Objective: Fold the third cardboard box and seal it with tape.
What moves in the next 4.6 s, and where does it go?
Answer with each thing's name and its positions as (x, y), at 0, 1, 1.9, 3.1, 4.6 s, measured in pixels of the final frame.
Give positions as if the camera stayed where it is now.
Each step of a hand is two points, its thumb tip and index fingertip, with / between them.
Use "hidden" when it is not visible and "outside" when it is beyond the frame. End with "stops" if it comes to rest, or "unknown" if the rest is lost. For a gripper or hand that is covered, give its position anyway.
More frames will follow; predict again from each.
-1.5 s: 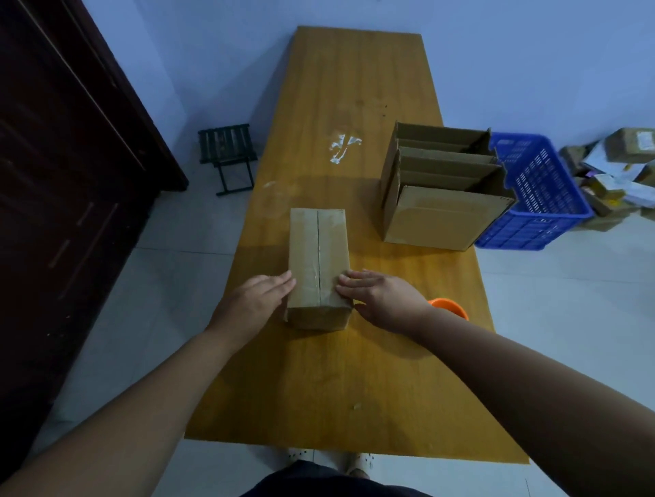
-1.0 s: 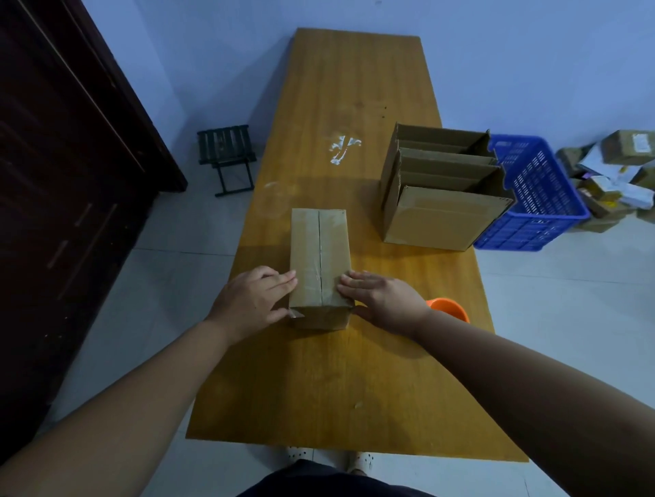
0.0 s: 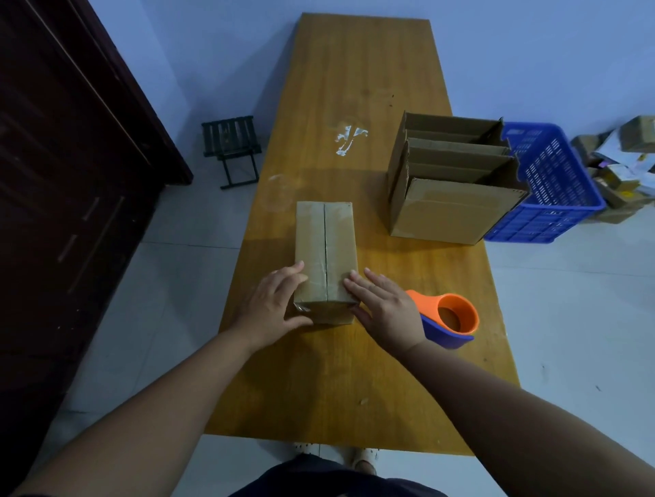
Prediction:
orange and blue tape dispenser: (442, 318) (442, 318) (442, 318) (431, 314) (421, 334)
left hand: (312, 318)/(307, 272) (310, 304)/(319, 274) (330, 311)/(330, 263) (331, 311)/(330, 264) (340, 305)/(362, 266)
right hand: (351, 312)/(348, 280) (353, 307)/(347, 281) (354, 325)/(351, 276) (441, 274)/(474, 280) (407, 301)/(399, 294)

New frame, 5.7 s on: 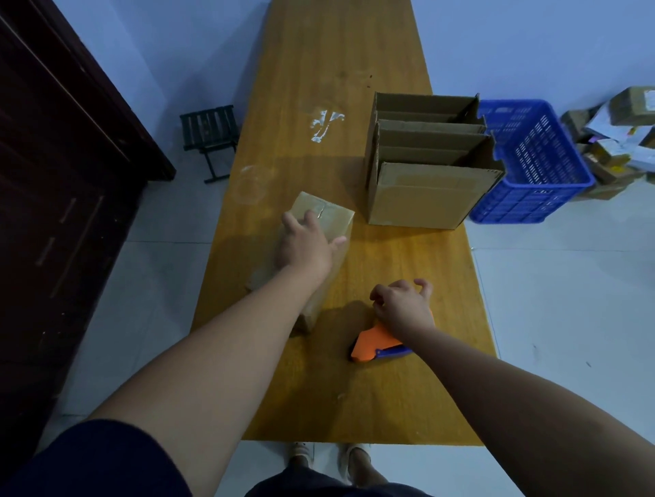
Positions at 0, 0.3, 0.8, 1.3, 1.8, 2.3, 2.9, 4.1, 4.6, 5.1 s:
small closed cardboard box: (304, 260) (326, 249) stops
orange and blue tape dispenser: (387, 338) (387, 338) (386, 338) (383, 348) (389, 355) (390, 349) (426, 330) (405, 256) (404, 203) (387, 220)
left hand: (338, 232)/(306, 210) (326, 225)/(330, 210) (354, 283)/(359, 281) (363, 322)/(366, 319) (379, 326)/(379, 321) (372, 317)/(377, 316) (404, 309)/(408, 311) (357, 193)/(365, 187) (306, 156)/(307, 145) (279, 180)/(276, 174)
right hand: (378, 295)/(372, 292) (378, 295)/(372, 292) (376, 297)/(372, 292) (372, 309)/(367, 305) (379, 309)/(369, 308) (409, 384)/(392, 322) (436, 347)/(429, 333) (401, 292)/(425, 237) (386, 234)/(420, 204) (383, 247)/(403, 221)

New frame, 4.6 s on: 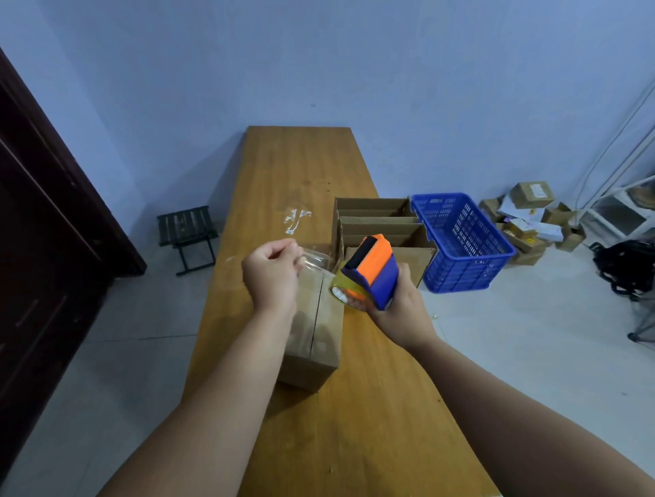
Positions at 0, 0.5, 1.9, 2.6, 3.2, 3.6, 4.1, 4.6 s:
orange and blue tape dispenser: (366, 275) (357, 289) (347, 313) (336, 301) (334, 306) (332, 320) (326, 313) (326, 313)
left hand: (293, 246)/(294, 239) (271, 265)/(269, 261) (280, 323)/(278, 331) (261, 331)/(265, 329) (266, 314)/(265, 319) (253, 320)/(260, 321) (257, 330)/(261, 326) (266, 327)/(266, 329)
right hand: (356, 300)/(378, 275) (356, 310)/(368, 289) (335, 328)/(361, 308) (329, 310)/(346, 294) (336, 320)/(344, 297) (339, 331)/(342, 299) stops

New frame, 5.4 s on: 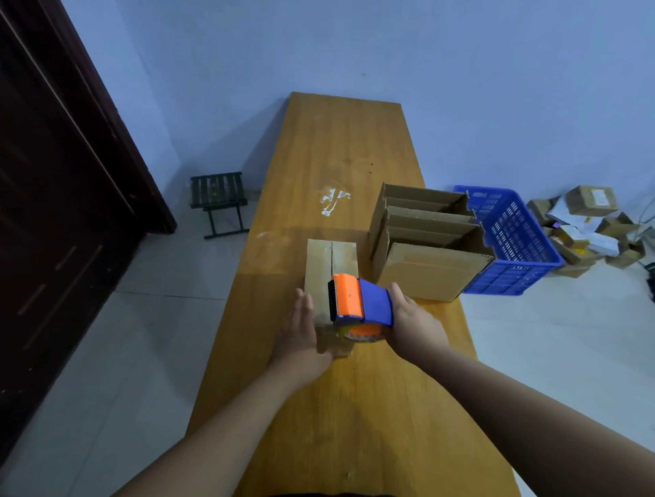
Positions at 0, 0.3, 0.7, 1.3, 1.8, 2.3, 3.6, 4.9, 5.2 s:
small closed cardboard box: (325, 294) (337, 295) (339, 294) (346, 289) (357, 283) (365, 275) (386, 246) (381, 248) (378, 251)
orange and blue tape dispenser: (361, 306) (368, 306) (366, 304) (379, 306) (392, 319) (382, 316) (390, 318) (404, 318) (412, 320)
left hand: (342, 346)/(307, 287) (338, 347)/(313, 294) (319, 351)/(312, 296) (313, 354)/(312, 296) (323, 354)/(320, 295) (336, 298)/(339, 271) (364, 298)/(353, 263) stops
right hand: (370, 323)/(381, 294) (368, 324)/(378, 305) (371, 319)/(374, 294) (389, 317)/(395, 291) (392, 331)/(400, 305) (386, 328)/(393, 293) (385, 342)/(399, 298) (406, 332)/(408, 304) (419, 334)/(415, 298)

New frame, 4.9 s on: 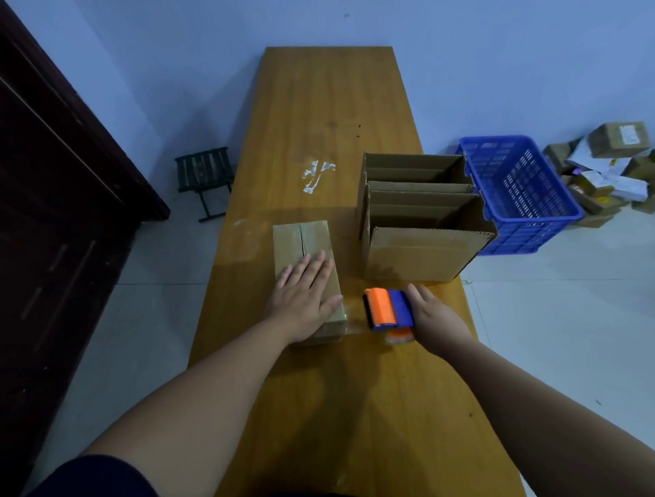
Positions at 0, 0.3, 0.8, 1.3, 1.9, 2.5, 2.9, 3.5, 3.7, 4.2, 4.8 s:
small closed cardboard box: (308, 280) (308, 280) (307, 281) (306, 280) (307, 280) (306, 282) (305, 285) (300, 312) (300, 320) (298, 326) (294, 324)
orange and blue tape dispenser: (390, 313) (400, 313) (389, 316) (394, 312) (389, 309) (408, 342) (407, 377) (417, 433) (414, 435) (398, 462) (398, 462)
left hand: (340, 294)/(329, 254) (340, 294)/(329, 253) (340, 293)/(328, 252) (342, 292)/(329, 252) (341, 292)/(329, 250) (339, 288)/(329, 253) (349, 308)/(331, 252) (347, 337)/(327, 278) (352, 343)/(327, 284) (310, 324)/(327, 293) (274, 395)/(275, 347)
right hand: (396, 323)/(398, 292) (411, 324)/(405, 285) (372, 304)/(386, 299) (368, 313)/(376, 308) (354, 314)/(371, 302) (371, 336)/(391, 314) (370, 386)/(383, 345) (385, 444)/(383, 397) (387, 445)/(381, 397) (342, 366)/(323, 339) (339, 363)/(313, 340)

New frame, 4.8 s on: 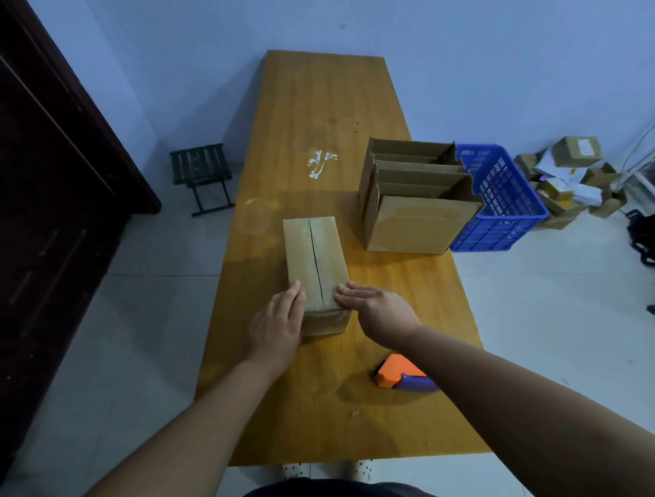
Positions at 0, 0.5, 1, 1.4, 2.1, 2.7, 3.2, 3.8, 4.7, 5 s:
left hand: (297, 337)/(299, 296) (296, 332)/(301, 298) (284, 321)/(293, 287) (286, 313)/(296, 296) (300, 315)/(301, 295) (300, 312)/(312, 275) (312, 298)/(317, 281) (310, 315)/(320, 282) (317, 319)/(319, 293) (315, 312)/(321, 284)
right hand: (356, 306)/(333, 287) (357, 304)/(332, 285) (358, 306)/(329, 286) (351, 304)/(328, 287) (356, 316)/(338, 294) (346, 314)/(338, 294) (340, 305)/(336, 290) (346, 315)/(339, 297) stops

